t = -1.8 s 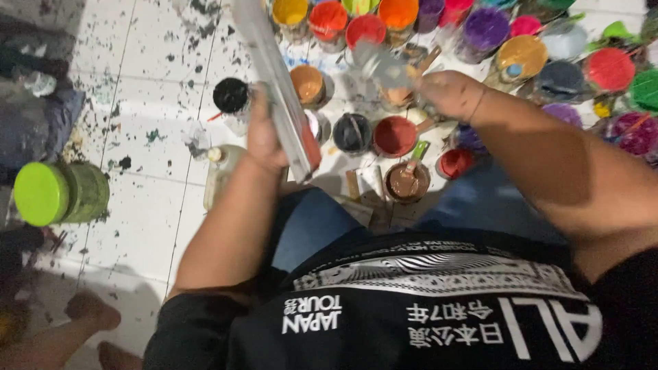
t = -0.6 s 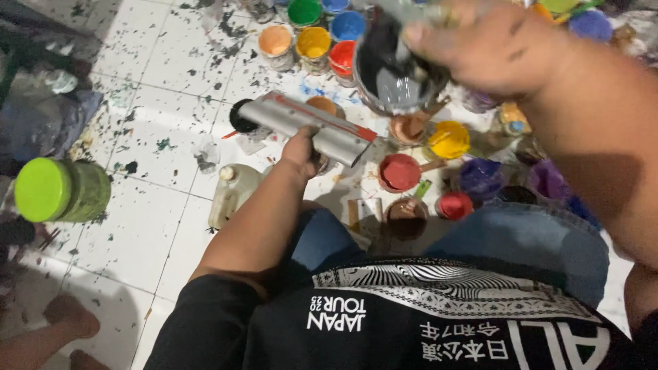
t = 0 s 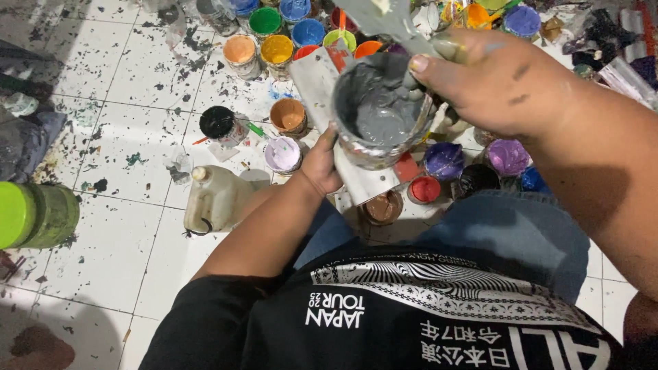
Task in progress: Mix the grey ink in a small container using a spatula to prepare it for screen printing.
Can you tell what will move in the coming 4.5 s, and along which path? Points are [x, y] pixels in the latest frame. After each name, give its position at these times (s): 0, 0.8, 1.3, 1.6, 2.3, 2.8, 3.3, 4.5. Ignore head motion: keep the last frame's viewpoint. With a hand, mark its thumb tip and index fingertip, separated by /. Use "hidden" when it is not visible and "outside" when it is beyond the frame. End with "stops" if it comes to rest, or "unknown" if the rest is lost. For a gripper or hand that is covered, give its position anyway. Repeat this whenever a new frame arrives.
metal squeegee with orange blade: [334, 123] [307, 116] [310, 140] [286, 120] [284, 120] [276, 118] [259, 119] [276, 143]
small paint-stained bucket of grey ink: [380, 109] [258, 110] [171, 47] [174, 33] [223, 55] [267, 65] [309, 85] [410, 150]
grey ink-coated spatula: [396, 26] hidden hidden [326, 97] [314, 106] [334, 86] [355, 82] [434, 152]
left hand: [336, 125]/[366, 119] [312, 139]/[330, 128] [308, 133]/[324, 126] [291, 127]/[306, 120] [301, 135]/[306, 122] [294, 132]/[299, 123] [274, 124]/[271, 119] [270, 158]/[263, 165]
right hand: [418, 60]/[401, 68] [360, 127]/[383, 115] [354, 87]/[373, 102] [350, 83]/[388, 80] [352, 115]/[372, 123] [375, 80]/[381, 103] [385, 86]/[394, 109] [455, 157]/[455, 165]

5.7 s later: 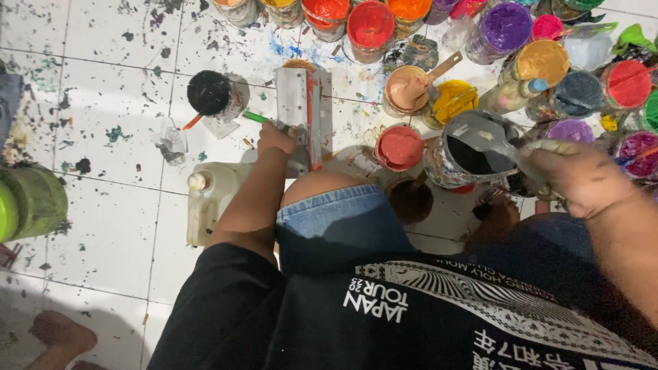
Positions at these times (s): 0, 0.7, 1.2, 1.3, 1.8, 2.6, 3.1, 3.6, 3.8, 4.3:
small paint-stained bucket of grey ink: [471, 151] [391, 145] [337, 199] [328, 193] [360, 179] [364, 170] [344, 167] [352, 185] [353, 178] [362, 158]
grey ink-coated spatula: [496, 142] [429, 149] [334, 129] [337, 138] [386, 171] [372, 205] [353, 191] [354, 212] [357, 215] [393, 142]
left hand: [293, 129]/[273, 129] [284, 169]/[362, 135] [270, 218]/[336, 184] [274, 217]/[337, 186] [291, 202]/[339, 184] [306, 169]/[346, 151] [282, 171]/[340, 158] [290, 186]/[343, 182] [296, 179]/[345, 174] [310, 154]/[343, 145]
right hand: [530, 150]/[521, 156] [483, 176]/[477, 174] [395, 186]/[393, 150] [401, 191]/[392, 168] [456, 177]/[426, 171] [404, 198]/[403, 191] [405, 228]/[359, 186] [370, 228]/[349, 205] [366, 251]/[348, 213] [406, 150]/[404, 138]

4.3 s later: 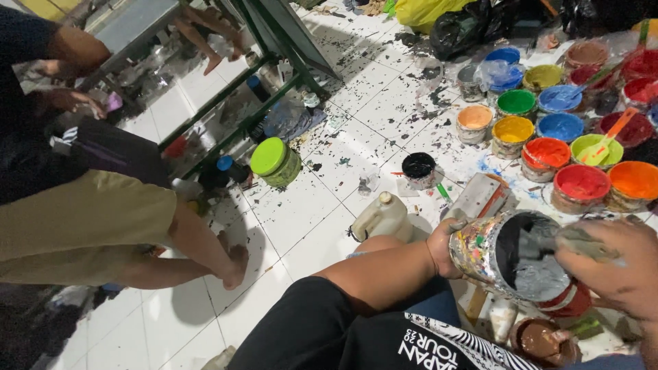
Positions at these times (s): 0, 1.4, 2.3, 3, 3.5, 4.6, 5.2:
small paint-stained bucket of grey ink: [512, 255] [580, 284] [569, 292] [568, 281] [538, 264] [555, 246] [535, 243]
grey ink-coated spatula: [550, 239] [652, 282] [608, 290] [608, 277] [591, 262] [598, 219] [584, 213]
left hand: [469, 225]/[500, 237] [533, 250]/[568, 274] [520, 252]/[562, 273] [526, 242]/[557, 262] [618, 319]/outside [520, 272]/[552, 295] [498, 268]/[531, 291]
right hand: [560, 250]/[563, 245] outside [629, 291]/[617, 289] [639, 263]/[630, 249] [612, 276]/[586, 251] [615, 221]/[633, 232] [605, 235]/[610, 225]

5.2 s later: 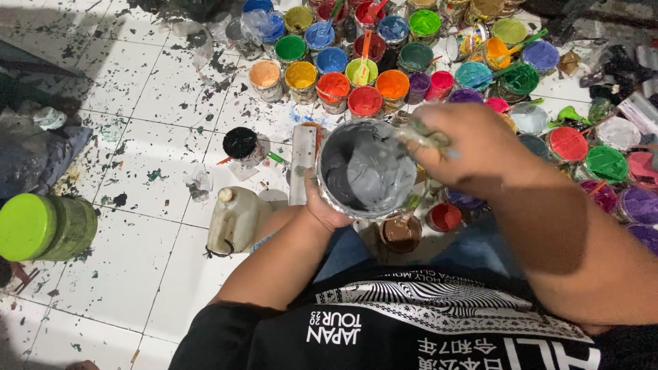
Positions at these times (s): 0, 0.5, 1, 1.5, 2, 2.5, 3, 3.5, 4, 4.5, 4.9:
small paint-stained bucket of grey ink: [366, 170] [369, 181] [364, 172] [372, 167] [367, 163] [354, 169] [350, 166] [344, 142] [340, 147] [331, 147] [328, 148]
grey ink-coated spatula: [396, 139] [386, 178] [399, 152] [409, 161] [400, 157] [400, 152] [433, 148] [386, 156] [371, 168] [393, 163] [408, 150]
left hand: [353, 204]/[381, 207] [347, 205]/[376, 206] [336, 201]/[365, 201] [328, 193]/[359, 191] [318, 188]/[351, 183] [310, 182]/[343, 173] [320, 168]/[362, 154] [304, 163]/[348, 144] [295, 164]/[338, 148] [292, 165]/[334, 149] [291, 168]/[335, 149]
right hand: [416, 151]/[414, 140] [395, 188]/[378, 180] [437, 170]/[421, 148] [463, 174]/[463, 168] [454, 167]/[431, 147] [466, 153]/[444, 124] [514, 151]/[489, 121] [450, 195]/[401, 150] [403, 172]/[447, 199] [440, 180]/[486, 171] [470, 172]/[472, 140]

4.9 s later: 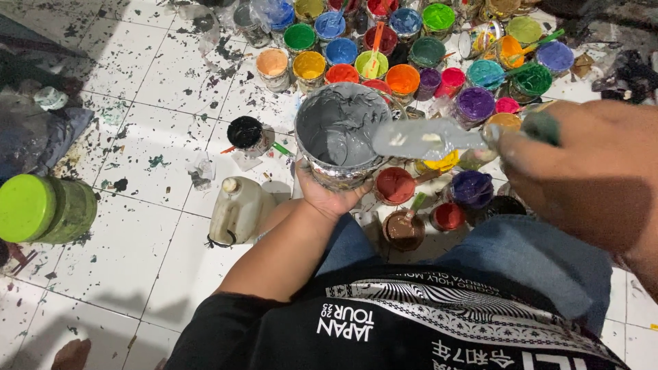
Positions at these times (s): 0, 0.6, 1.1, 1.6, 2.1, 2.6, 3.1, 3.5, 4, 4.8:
small paint-stained bucket of grey ink: [343, 136] [362, 134] [365, 139] [343, 134] [341, 133] [361, 138] [369, 141] [364, 137] [378, 149] [367, 142]
grey ink-coated spatula: [434, 139] [412, 146] [391, 152] [414, 155] [429, 158] [433, 125] [396, 132] [396, 145] [401, 150] [401, 153]
left hand: [304, 154]/[350, 137] [309, 150]/[367, 140] [314, 152]/[364, 140] [312, 152]/[363, 137] [310, 154]/[362, 134] [310, 160]/[363, 134] [321, 158]/[367, 128] [326, 159]/[368, 137] [318, 155]/[380, 141] [323, 160]/[376, 142]
right hand: [500, 164]/[504, 130] [459, 187]/[426, 138] [452, 191]/[438, 182] [465, 205]/[466, 185] [504, 204]/[497, 193] [493, 152]/[508, 161] [442, 158]/[439, 146] [439, 176]/[434, 162] [441, 180]/[437, 168] [447, 181]/[453, 189]

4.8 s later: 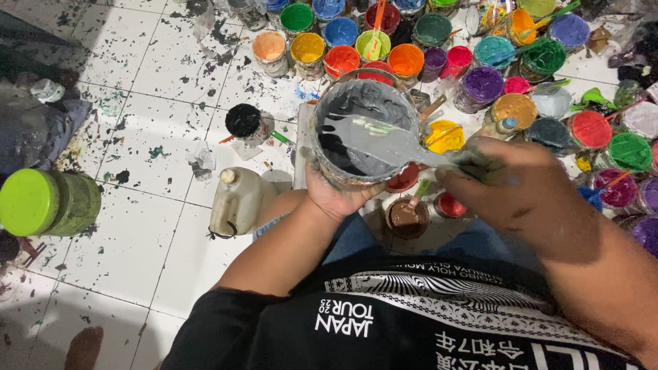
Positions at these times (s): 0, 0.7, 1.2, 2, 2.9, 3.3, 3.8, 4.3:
small paint-stained bucket of grey ink: [365, 132] [360, 131] [359, 129] [359, 128] [349, 123] [362, 124] [361, 125] [344, 120]
grey ink-coated spatula: [399, 144] [424, 159] [451, 163] [401, 148] [449, 143] [408, 108] [395, 144] [408, 149]
left hand: [319, 151]/[374, 131] [312, 159]/[352, 146] [313, 150]/[366, 135] [302, 149]/[358, 133] [302, 144]/[349, 128] [306, 141]/[360, 127] [300, 144]/[354, 126] [300, 144]/[345, 123]
right hand: [447, 173]/[454, 182] [479, 190]/[510, 201] [510, 190]/[517, 184] [451, 190]/[460, 171] [515, 185]/[523, 150] [460, 135]/[483, 122] [443, 190]/[442, 180] [454, 204]/[459, 183]

